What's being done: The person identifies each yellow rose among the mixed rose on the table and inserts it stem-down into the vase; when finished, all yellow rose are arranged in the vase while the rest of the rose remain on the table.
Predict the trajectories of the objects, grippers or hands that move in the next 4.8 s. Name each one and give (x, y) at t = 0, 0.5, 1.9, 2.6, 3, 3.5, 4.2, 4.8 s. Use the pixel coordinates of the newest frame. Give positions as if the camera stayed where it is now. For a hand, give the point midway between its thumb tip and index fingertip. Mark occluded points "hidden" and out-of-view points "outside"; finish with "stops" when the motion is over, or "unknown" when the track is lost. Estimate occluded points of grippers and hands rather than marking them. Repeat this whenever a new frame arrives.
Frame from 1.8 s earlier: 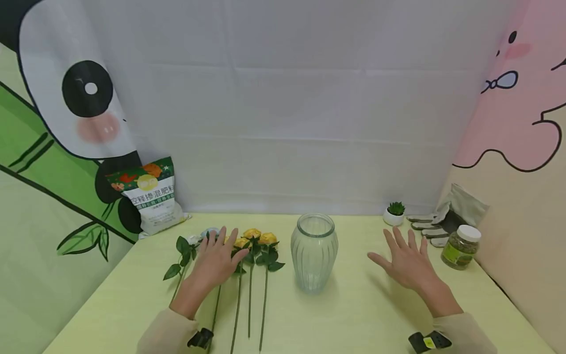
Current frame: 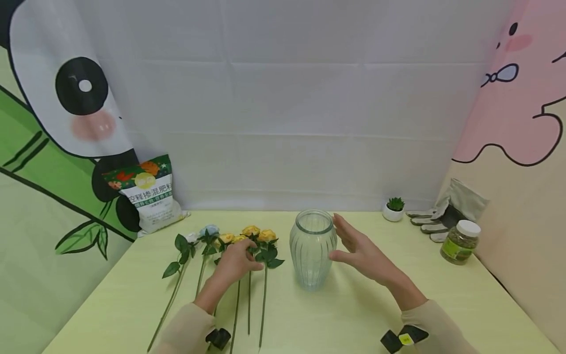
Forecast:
yellow rose: (265, 277) (265, 277) (265, 259) (261, 242) (264, 241) (268, 238) (270, 232) (269, 229)
left hand: (253, 255) (259, 268) (260, 246) (255, 232) (252, 230) (255, 223) (248, 220) (249, 215)

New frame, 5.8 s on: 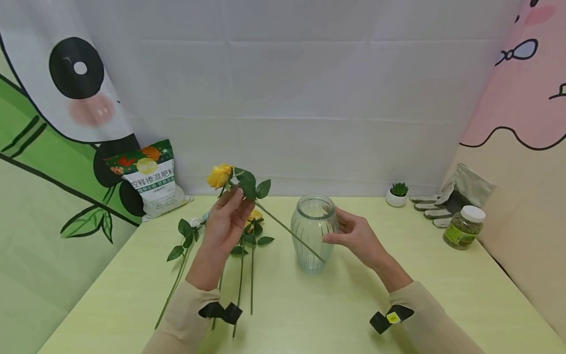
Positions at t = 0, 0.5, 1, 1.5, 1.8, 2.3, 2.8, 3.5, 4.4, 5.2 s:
yellow rose: (265, 210) (258, 208) (251, 189) (250, 173) (257, 176) (276, 180) (288, 190) (297, 196) (307, 205) (310, 210)
left hand: (232, 191) (220, 183) (208, 173) (207, 158) (217, 161) (242, 164) (256, 170) (271, 176) (290, 185) (295, 187)

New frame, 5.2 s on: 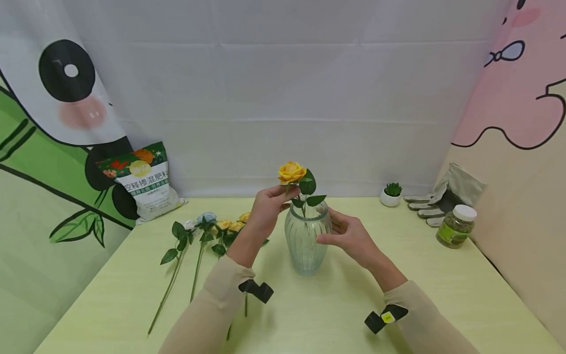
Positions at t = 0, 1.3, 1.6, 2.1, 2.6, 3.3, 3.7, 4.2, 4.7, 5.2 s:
yellow rose: (236, 271) (236, 271) (236, 271) (236, 271) (234, 270) (229, 261) (231, 259) (233, 259) (233, 258) (238, 244)
left hand: (289, 188) (230, 220) (224, 223) (227, 242) (228, 237) (222, 225) (220, 221) (222, 220) (219, 221) (215, 206)

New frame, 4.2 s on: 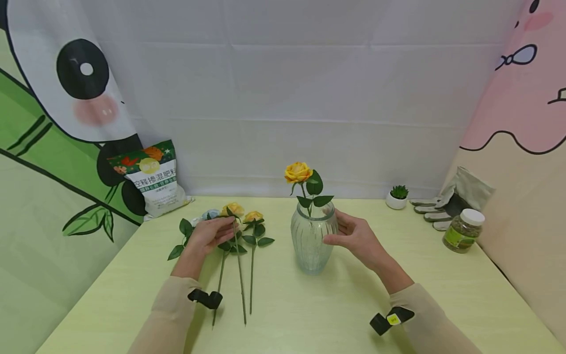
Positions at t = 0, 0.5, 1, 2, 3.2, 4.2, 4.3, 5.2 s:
yellow rose: (239, 257) (239, 256) (245, 241) (236, 201) (235, 184) (274, 181) (276, 182) (293, 191)
left hand: (228, 218) (226, 219) (222, 204) (190, 183) (189, 174) (243, 165) (246, 166) (266, 170)

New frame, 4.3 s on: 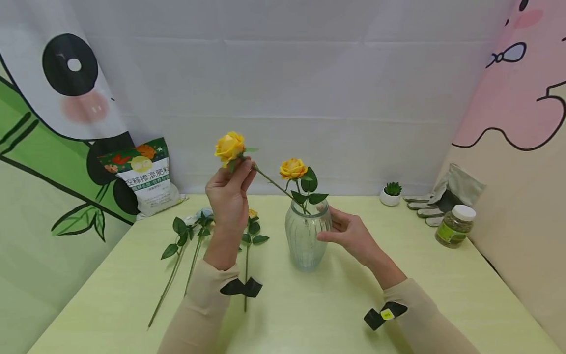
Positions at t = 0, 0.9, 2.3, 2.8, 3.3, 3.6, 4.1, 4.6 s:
yellow rose: (270, 180) (287, 189) (302, 205) stops
left hand: (239, 163) (259, 168) (289, 184) (287, 185) (279, 184) (275, 185) (255, 200) (239, 218)

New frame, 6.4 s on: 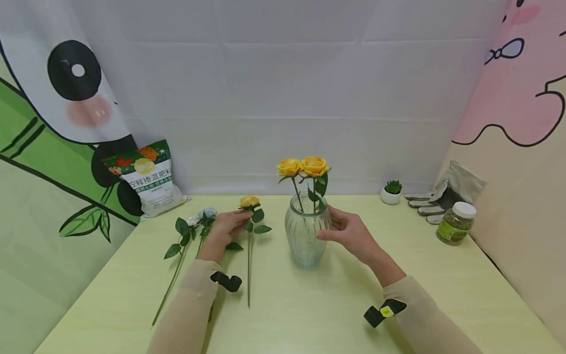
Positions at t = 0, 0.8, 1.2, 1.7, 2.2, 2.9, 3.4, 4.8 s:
yellow rose: (249, 243) (260, 231) (256, 220) (249, 195) (240, 180) (245, 179) (264, 183) (289, 193)
left hand: (243, 211) (239, 202) (230, 189) (207, 173) (195, 166) (200, 164) (225, 167) (266, 171)

